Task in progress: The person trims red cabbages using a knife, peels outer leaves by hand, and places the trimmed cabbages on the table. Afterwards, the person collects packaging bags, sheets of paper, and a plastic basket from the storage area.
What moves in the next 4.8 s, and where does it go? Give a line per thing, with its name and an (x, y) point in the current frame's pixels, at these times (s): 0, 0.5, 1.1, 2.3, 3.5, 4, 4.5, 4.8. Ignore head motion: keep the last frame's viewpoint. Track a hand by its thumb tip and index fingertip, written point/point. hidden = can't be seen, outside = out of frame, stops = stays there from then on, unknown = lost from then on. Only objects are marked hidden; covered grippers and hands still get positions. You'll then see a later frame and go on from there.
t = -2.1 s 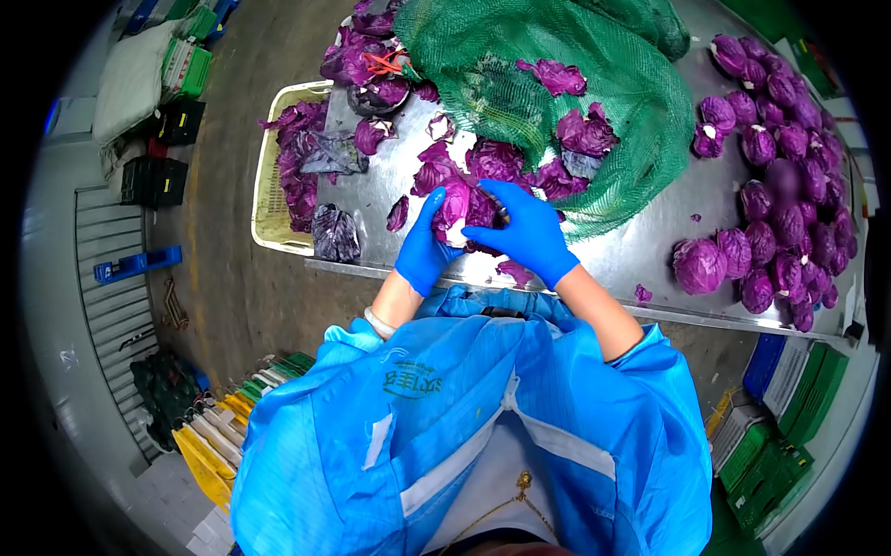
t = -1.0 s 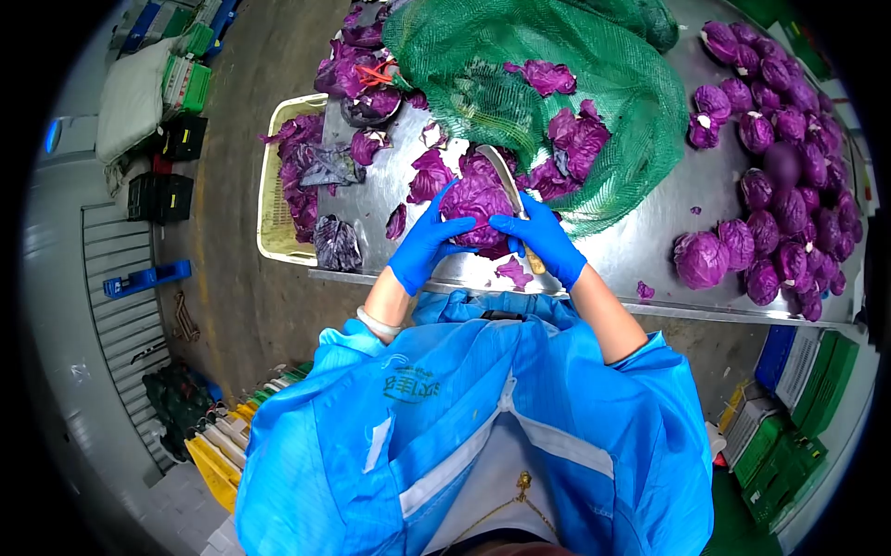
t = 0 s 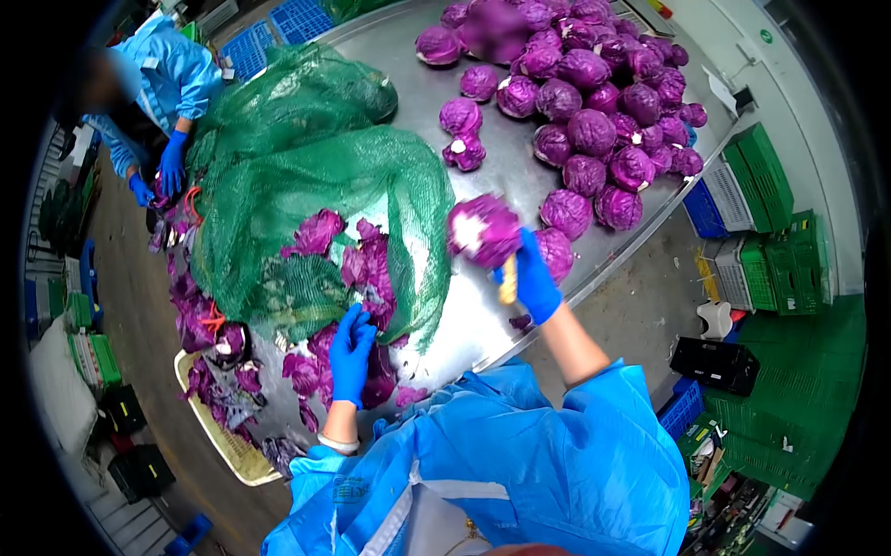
knife with wooden handle: (508, 275) (660, 100) (292, 273) hidden (99, 427) (103, 488) (245, 396) (460, 307)
green mesh sack: (327, 236) (327, 236) (277, 284) (261, 340) (147, 438) (124, 488) (184, 436) (226, 381)
pile of loose cabbage leaves: (334, 368) (334, 368) (273, 405) (252, 442) (227, 453) stops
left hand: (371, 332)/(358, 306) (456, 308)/(459, 265) (364, 399)/(359, 373) (334, 442)/(312, 423) (189, 498)/(186, 487) (156, 539)/(146, 521) (176, 438)/(160, 433) (211, 406)/(192, 397)
right hand: (520, 227)/(494, 236) (621, 95)/(623, 93) (310, 284)/(297, 271) (210, 307)/(203, 293) (83, 424)/(87, 429) unknown

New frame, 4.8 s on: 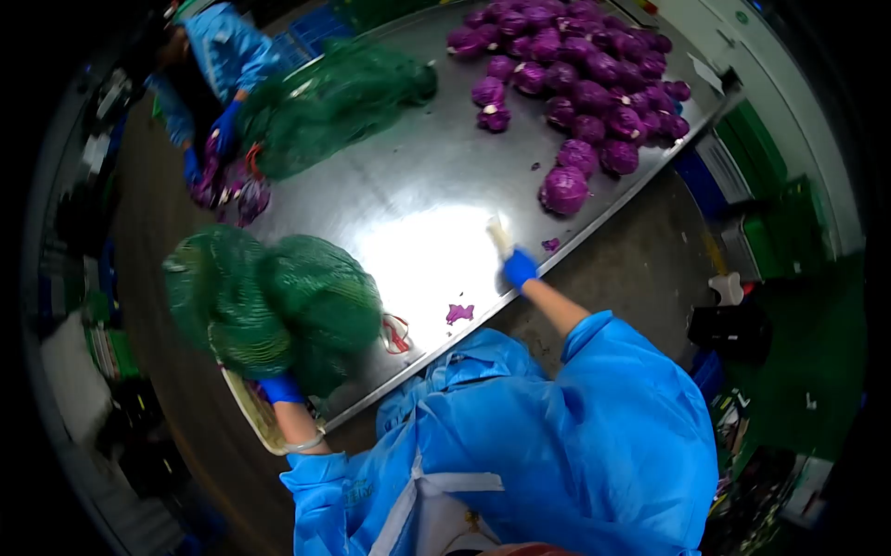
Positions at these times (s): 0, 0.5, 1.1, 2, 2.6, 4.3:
knife with wooden handle: (498, 236) (517, 236) (538, 235) stops
green mesh sack: (278, 306) (390, 264) stops
white foam box: hidden hidden hidden (517, 245) (528, 249) (547, 278)
left hand: (261, 326)/(242, 318) (354, 297)/(319, 276) (608, 397)/(610, 386) (505, 264)/(496, 249) (512, 259)/(510, 254) (494, 262)/(483, 244)
right hand: (498, 266)/(500, 263) (516, 251)/(525, 231) (635, 333)/(606, 311) (567, 372)/(561, 372) (554, 300)/(544, 301) (584, 264)/(582, 260)

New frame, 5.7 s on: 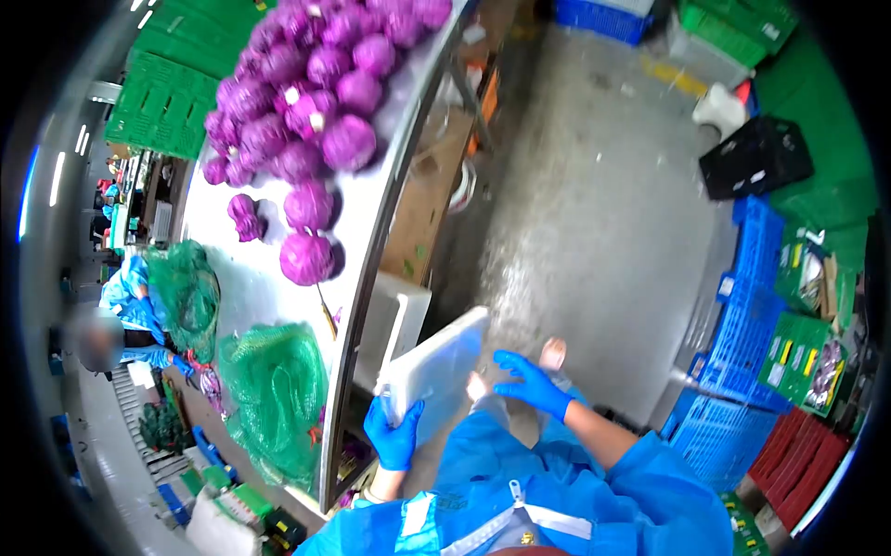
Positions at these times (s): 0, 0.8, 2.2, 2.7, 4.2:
pack of clear packaging bags: (434, 373) (639, 138) outside stops
left hand: (419, 404)/(402, 391) (624, 90)/(610, 86) outside outside outside
right hand: (502, 383)/(500, 357) (700, 113)/(689, 110) outside outside outside

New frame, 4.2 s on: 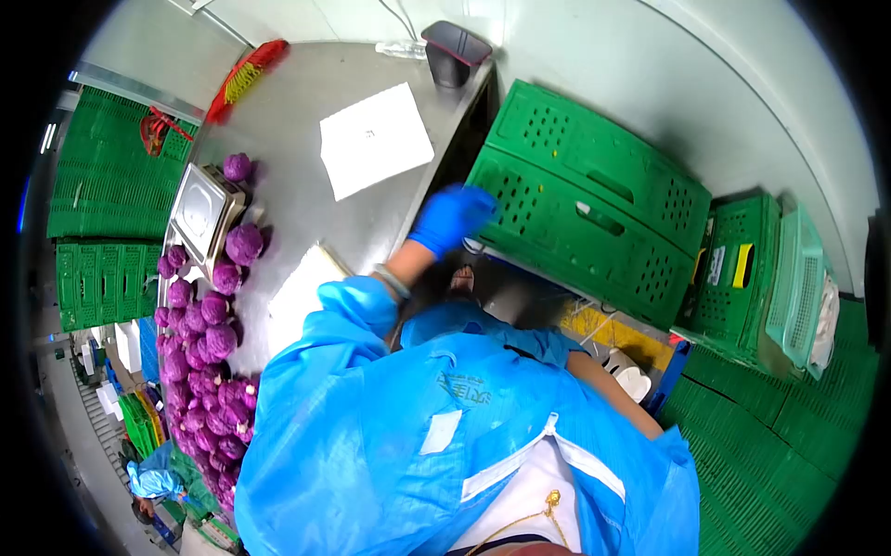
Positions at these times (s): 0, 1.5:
mint green plastic basket: (796, 285) (832, 312)
left hand: (485, 220)/(485, 209) (793, 283)/(802, 295)
right hand: (560, 362)/(557, 357) (821, 379)/(824, 382)

